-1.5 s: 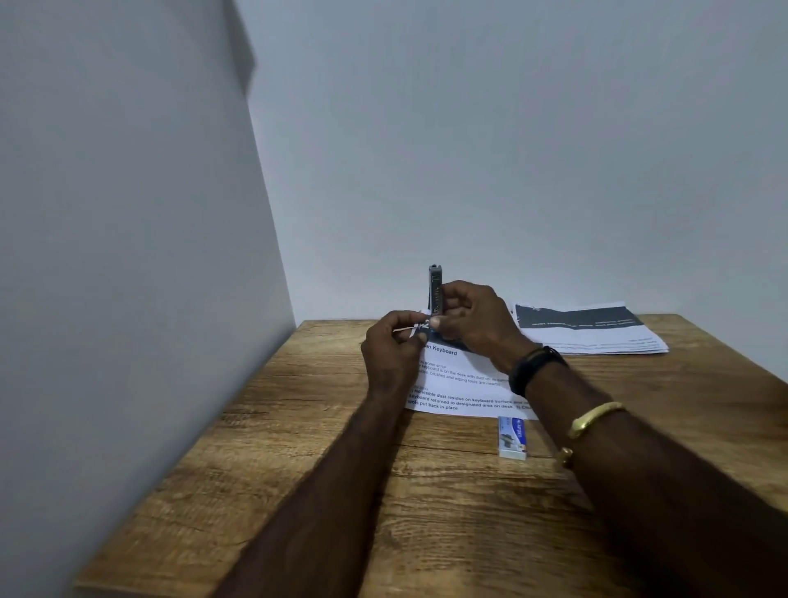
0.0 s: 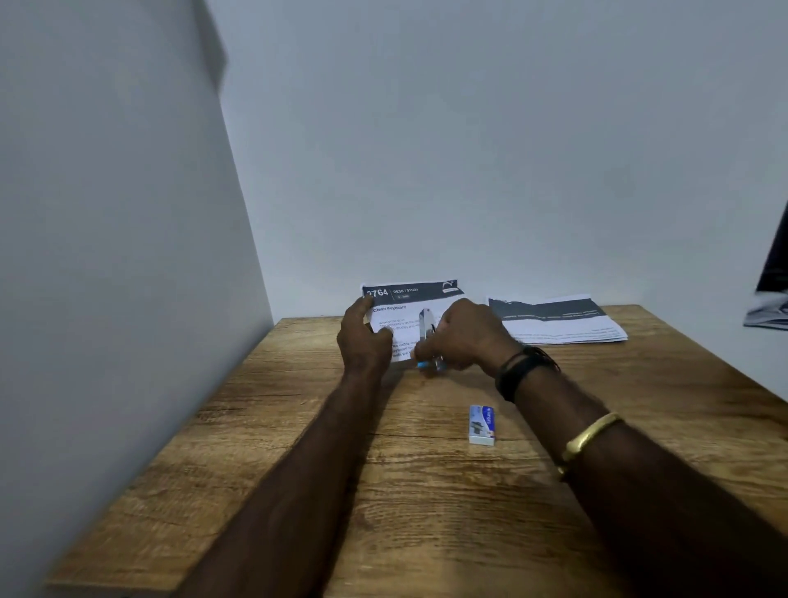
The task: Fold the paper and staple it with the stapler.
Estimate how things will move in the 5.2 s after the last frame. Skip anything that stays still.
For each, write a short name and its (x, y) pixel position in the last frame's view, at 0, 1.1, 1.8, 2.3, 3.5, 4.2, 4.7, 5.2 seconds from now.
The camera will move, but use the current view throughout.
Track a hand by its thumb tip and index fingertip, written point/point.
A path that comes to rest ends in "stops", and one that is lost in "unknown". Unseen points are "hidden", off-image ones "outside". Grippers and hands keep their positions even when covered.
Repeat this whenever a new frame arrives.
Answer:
printed paper with dark header: (412, 316) (441, 311) (543, 305) (558, 313) (559, 321) stops
silver and blue stapler: (427, 340) (434, 371) (434, 371) (434, 371) (442, 389) hidden hidden hidden
small blue and white staple box: (481, 424) (481, 424) (481, 424) (481, 424) (481, 424) (481, 423) (481, 374) hidden
left hand: (384, 337)/(369, 303) (392, 341)/(379, 307) (487, 321)/(496, 301) (508, 323)/(504, 316) (445, 349)/(436, 341) (450, 377)/(435, 369) (449, 355)/(440, 342) (472, 350)/(456, 349)
right hand: (414, 357)/(442, 347) (505, 306)/(517, 290) (607, 308)/(602, 294) (614, 321)/(613, 318) (459, 353)/(470, 351) (464, 405)/(480, 399) (481, 342)/(479, 338) (487, 341)/(484, 340)

